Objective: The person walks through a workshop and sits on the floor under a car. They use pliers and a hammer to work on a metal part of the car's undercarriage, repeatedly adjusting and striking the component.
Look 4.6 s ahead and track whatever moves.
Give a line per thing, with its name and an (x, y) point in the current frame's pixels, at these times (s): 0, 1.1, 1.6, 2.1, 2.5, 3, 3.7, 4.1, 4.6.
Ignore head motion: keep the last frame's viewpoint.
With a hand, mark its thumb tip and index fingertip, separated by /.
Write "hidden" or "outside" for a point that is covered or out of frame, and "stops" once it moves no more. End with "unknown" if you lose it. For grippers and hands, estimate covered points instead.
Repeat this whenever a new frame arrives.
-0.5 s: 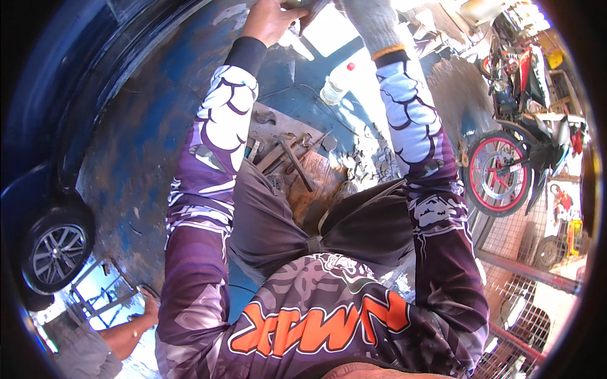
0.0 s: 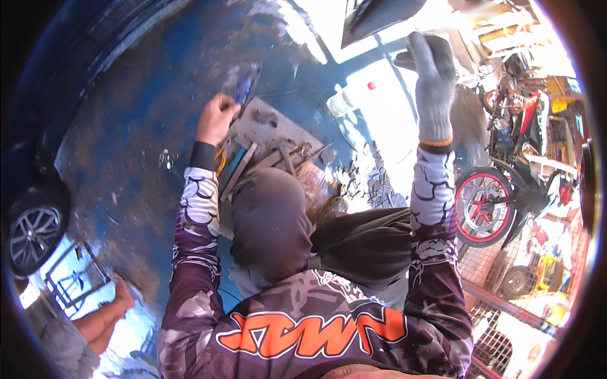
steel claw hammer: (287, 159) (287, 159) (289, 161) (287, 158) (288, 147) (214, 153) (191, 165) (185, 161) (174, 178)
flat dark blue piece: (247, 87) (269, 169) (265, 165) stops
wooden-handled hammer: (267, 161) (267, 161) (267, 161) (267, 161) (267, 161) (263, 150) (273, 157) stops
flat metal chisel: (244, 161) (244, 161) (246, 148) (246, 145) (250, 136) (227, 148) (191, 171) hidden hidden
small metal dolly block: (406, 60) (324, 167) hidden hidden hidden (288, 138) (336, 110) (230, 38) (320, 87)
left hand: (239, 104)/(235, 105) (256, 169)/(254, 166) (246, 158)/(237, 153) (245, 153)/(238, 149) (257, 146)/(250, 136) (233, 150)/(238, 157) (206, 165)/(212, 170) (201, 164)/(206, 167) (190, 182)/(192, 182)
right hand: (417, 39)/(414, 40) (316, 166)/(321, 167) (299, 172)/(303, 173) (294, 173)/(296, 178) (286, 170)/(292, 169) (289, 142)/(295, 143) (320, 107)/(335, 101) (248, 39)/outside (293, 108)/(306, 84)

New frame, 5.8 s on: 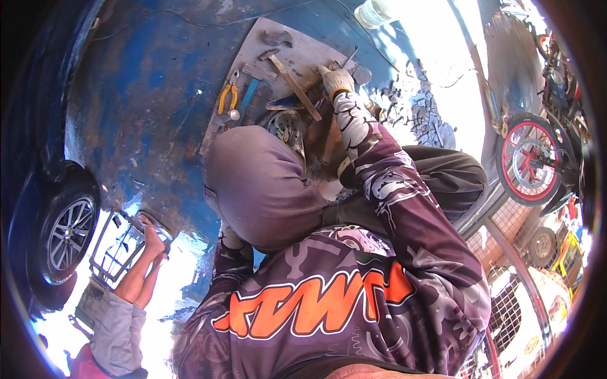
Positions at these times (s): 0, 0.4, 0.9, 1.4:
steel claw hammer: (232, 117) (238, 122) (216, 141) (152, 131)
bent metal pry bar: (314, 87) (310, 85) (324, 96) hidden
left hand: (221, 193)/(212, 190) (230, 178)/(221, 175) (227, 153)/(220, 149) (173, 158)/(165, 137)
right hand: (321, 67)/(333, 79) (318, 67)/(329, 72) (412, 50)/(400, 80) unknown

